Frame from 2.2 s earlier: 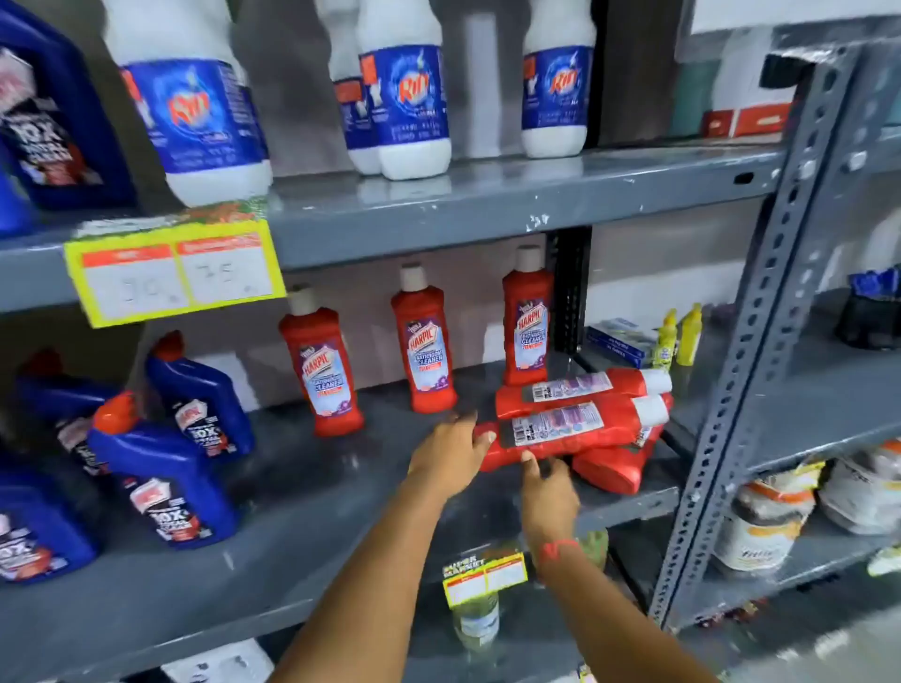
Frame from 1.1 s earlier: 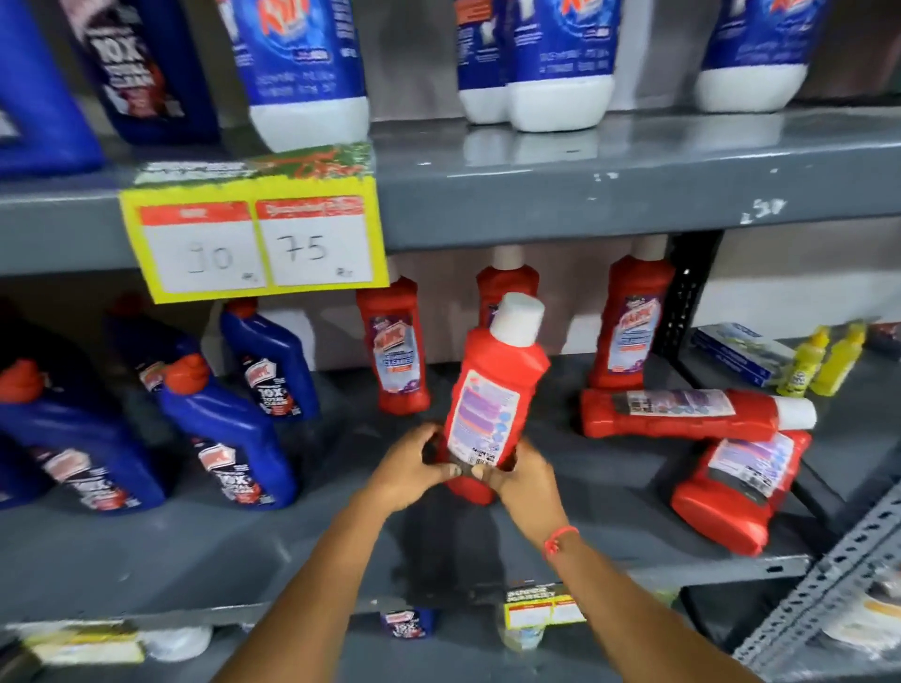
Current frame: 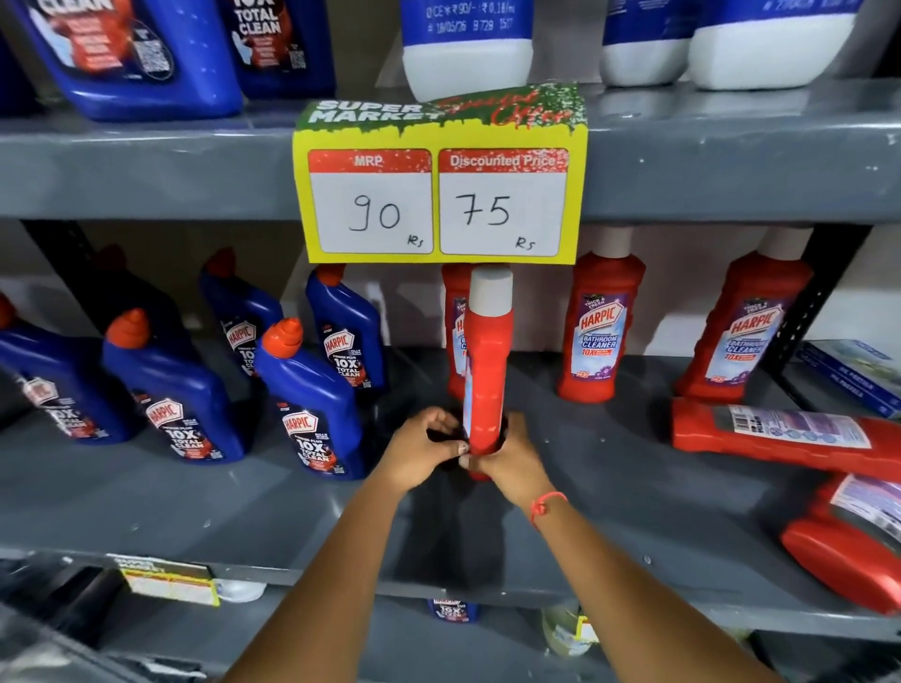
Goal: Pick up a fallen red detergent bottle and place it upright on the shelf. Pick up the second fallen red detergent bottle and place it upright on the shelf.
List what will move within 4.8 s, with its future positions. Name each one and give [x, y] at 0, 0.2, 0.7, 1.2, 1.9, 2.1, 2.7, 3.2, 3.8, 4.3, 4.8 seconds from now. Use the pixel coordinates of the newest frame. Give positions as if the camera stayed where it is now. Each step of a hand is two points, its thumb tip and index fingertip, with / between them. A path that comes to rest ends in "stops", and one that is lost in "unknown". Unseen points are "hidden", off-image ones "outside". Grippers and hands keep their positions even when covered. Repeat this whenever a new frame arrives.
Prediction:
red Harpic bottle with white cap: [486, 377] [475, 375] [464, 377] [477, 379] stops
red Harpic bottle with white cap: [795, 437] [795, 437] [795, 437] [813, 437] [779, 411] [716, 391] [616, 375] [613, 377] [609, 380] [617, 376] [625, 377]
red Harpic bottle with white cap: [862, 532] [862, 532] [862, 532] [862, 532] [862, 532] [862, 532] [862, 532] [862, 532] [862, 532] [862, 532] [875, 519]
left hand: [465, 449]/[462, 431] [467, 452]/[463, 417] [458, 456]/[440, 466] [689, 407]/[689, 397] [688, 433]/[683, 418] [649, 443]/[637, 418] [596, 445]/[579, 419] [579, 445]/[574, 434] [582, 447]/[573, 412] [580, 453]/[569, 449] [840, 510]/[834, 500]
right hand: [460, 459]/[484, 423] [486, 463]/[481, 422] [515, 454]/[517, 437] [747, 442]/[756, 449] [713, 447]/[732, 424] [677, 451]/[690, 423] [623, 441]/[623, 393] [631, 431]/[627, 418] [592, 468]/[595, 424] [633, 461]/[623, 431] [880, 544]/[900, 534]

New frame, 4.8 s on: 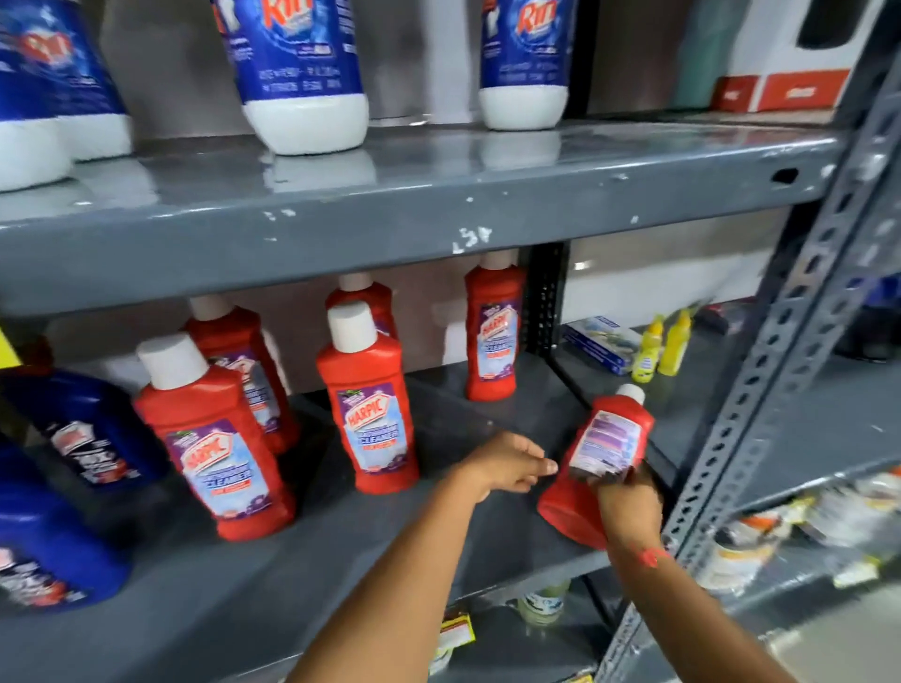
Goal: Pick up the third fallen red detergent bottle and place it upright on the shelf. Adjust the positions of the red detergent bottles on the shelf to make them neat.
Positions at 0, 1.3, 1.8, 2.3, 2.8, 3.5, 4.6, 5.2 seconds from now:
red Harpic bottle with white cap: [369, 406] [369, 406] [369, 406] [369, 406] [369, 406] [361, 406] [384, 441] [384, 441]
red Harpic bottle with white cap: [601, 460] [499, 373] [496, 377] [502, 370] [527, 394] stops
left hand: [555, 468]/[554, 461] [468, 436]/[477, 420] [490, 439]/[487, 406] [494, 448]/[482, 440] [509, 477]/[495, 464] [353, 491]/[328, 467] [238, 546]/[225, 532] [224, 542]/[216, 523]
right hand: [592, 484]/[608, 470] [510, 439]/[515, 405] [500, 459]/[496, 418] [512, 447]/[512, 414] [533, 473]/[526, 440] [390, 489]/[397, 452] [307, 582]/[308, 549] [240, 545]/[259, 511]

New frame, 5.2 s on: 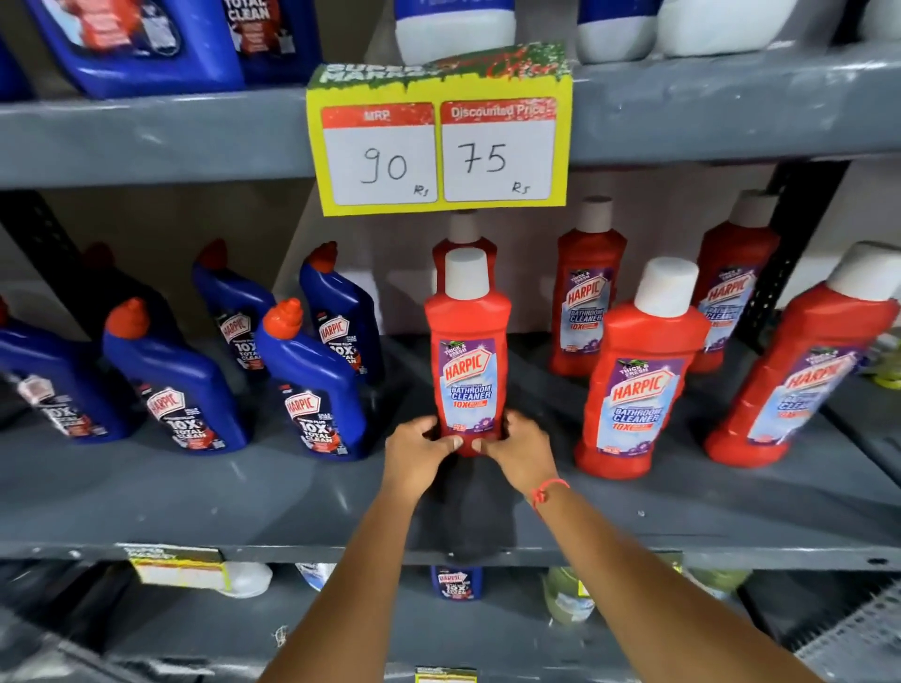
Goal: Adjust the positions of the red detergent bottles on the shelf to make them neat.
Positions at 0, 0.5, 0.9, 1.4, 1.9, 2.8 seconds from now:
red Harpic bottle with white cap: [467, 359] [472, 385] [487, 386] stops
red Harpic bottle with white cap: [638, 377] [638, 377] [638, 377] [638, 379] [630, 376] [604, 378]
left hand: [458, 439]/[446, 423] [461, 466]/[454, 450] [474, 464]/[461, 447] [606, 475]/[591, 442] [614, 458]/[601, 443] [744, 443]/[727, 437]
right hand: [470, 445]/[481, 422] [476, 472]/[490, 448] [494, 472]/[504, 445] [641, 469]/[664, 438] [629, 465]/[639, 440] [756, 458]/[759, 428]

